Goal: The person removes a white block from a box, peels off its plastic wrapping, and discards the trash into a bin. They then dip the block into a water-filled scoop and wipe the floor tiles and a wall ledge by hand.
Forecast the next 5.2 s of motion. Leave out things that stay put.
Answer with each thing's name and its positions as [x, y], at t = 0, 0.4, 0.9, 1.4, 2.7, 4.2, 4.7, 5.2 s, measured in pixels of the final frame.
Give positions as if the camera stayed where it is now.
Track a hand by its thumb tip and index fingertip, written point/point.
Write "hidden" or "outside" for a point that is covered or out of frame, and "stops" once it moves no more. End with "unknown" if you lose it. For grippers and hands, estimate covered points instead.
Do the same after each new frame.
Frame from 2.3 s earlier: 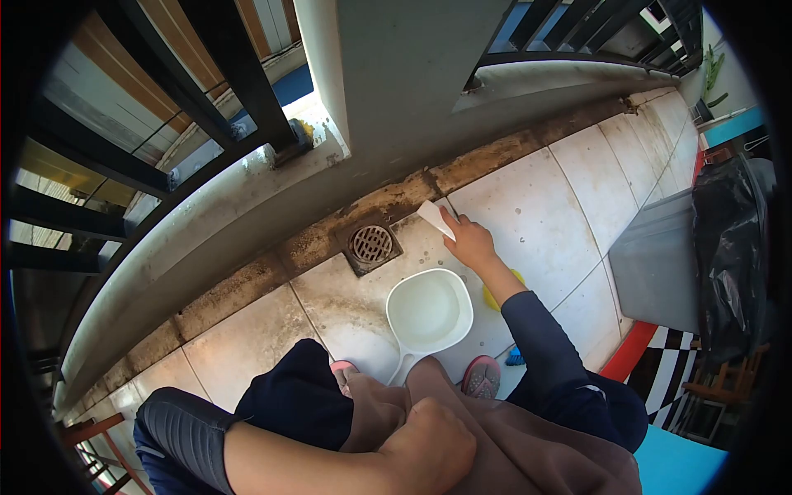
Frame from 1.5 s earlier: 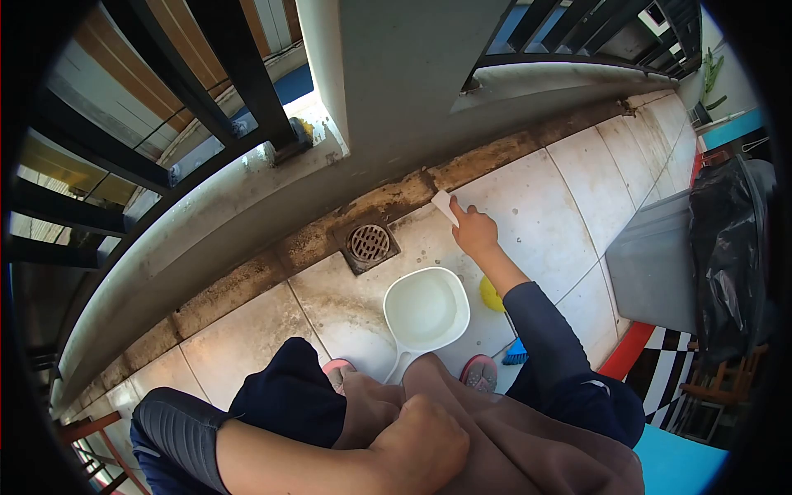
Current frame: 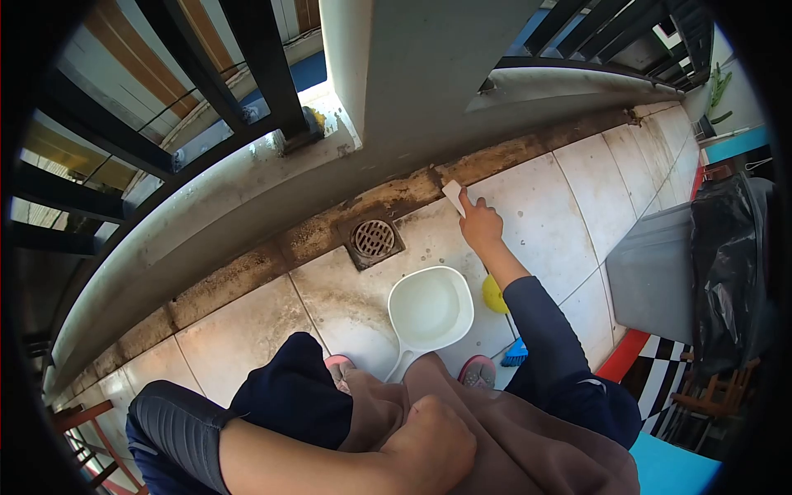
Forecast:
white sponge block: [457, 198] [456, 203] [456, 200] [455, 198] [465, 214] [470, 220] [471, 226] [472, 233]
right hand: [463, 221]/[464, 188] [467, 226]/[464, 195] [465, 224]/[465, 192] [464, 221]/[464, 191] [476, 236]/[475, 207] [478, 246]/[479, 212] [482, 254]/[481, 220] [481, 255]/[478, 220]

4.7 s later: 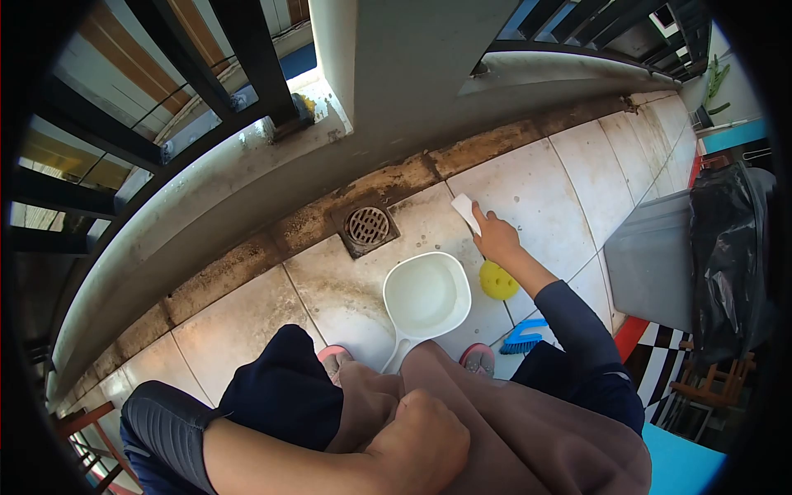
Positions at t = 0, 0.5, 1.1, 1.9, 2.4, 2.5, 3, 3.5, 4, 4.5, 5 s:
white sponge block: [467, 212] [467, 218] [456, 202] [448, 197] [426, 214] [427, 212] [410, 219] [413, 206] [406, 206] [408, 214] [404, 219]
right hand: [478, 240]/[477, 205] [478, 241]/[474, 205] [470, 227]/[464, 193] [455, 221]/[455, 189] [444, 230]/[437, 198] [443, 230]/[432, 198] [432, 233]/[417, 202] stops

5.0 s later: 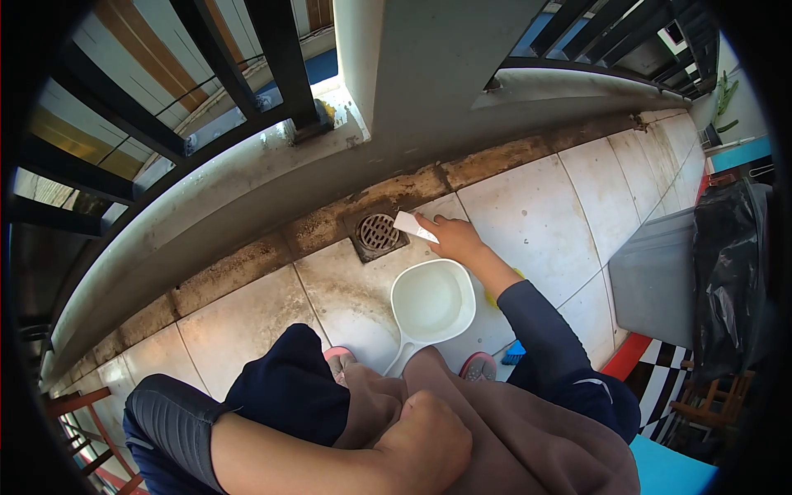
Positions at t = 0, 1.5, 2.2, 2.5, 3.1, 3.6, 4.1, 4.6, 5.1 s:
white sponge block: [415, 226] [430, 295] [463, 288] [444, 312] [491, 212] [461, 203] [465, 201] stops
left hand: [424, 447]/[414, 440] [429, 441]/[418, 436] [435, 447]/[423, 441] [438, 448]/[426, 442] [446, 445]/[433, 439] [424, 438]/[418, 432] stops
right hand: [437, 240]/[423, 209] [459, 311]/[439, 292] [482, 304]/[471, 276] [467, 327]/[450, 302] [492, 227]/[496, 200] [470, 223]/[466, 194] [470, 224]/[470, 193] stops

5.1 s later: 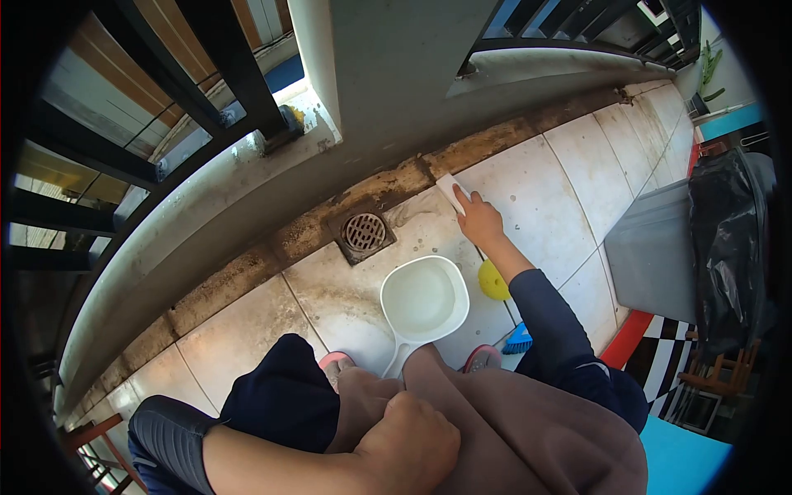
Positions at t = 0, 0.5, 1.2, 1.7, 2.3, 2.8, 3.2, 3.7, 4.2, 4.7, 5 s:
white sponge block: [453, 192] [451, 191] [471, 222] [462, 211] [464, 218] [466, 212] [465, 211] [467, 215] [468, 217] [462, 213] [453, 199]
left hand: [423, 444]/[416, 436] [445, 412]/[454, 401] [424, 394]/[428, 383] [448, 374]/[454, 363] [443, 382]/[445, 371] [438, 388]/[441, 379] [431, 398]/[434, 391] [432, 401]/[431, 396] [431, 404]/[429, 398] [426, 401]/[424, 394] [430, 398]/[430, 388]
right hand: [461, 217]/[456, 186] [461, 219]/[455, 186] [479, 243]/[473, 217] [468, 238]/[461, 209] [472, 248]/[466, 216] [474, 238]/[469, 206] [470, 238]/[464, 206] [475, 243]/[469, 211] [477, 246]/[470, 215] [475, 242]/[464, 211] [465, 225]/[456, 193]

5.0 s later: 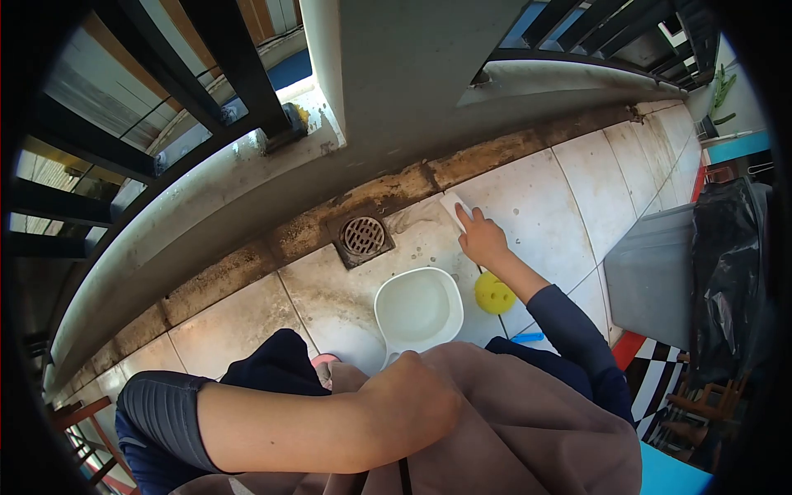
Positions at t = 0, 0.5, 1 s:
white sponge block: [455, 209] [456, 207] [462, 225]
right hand: [465, 236]/[459, 204] [465, 233]/[458, 203] [469, 252]/[467, 218]

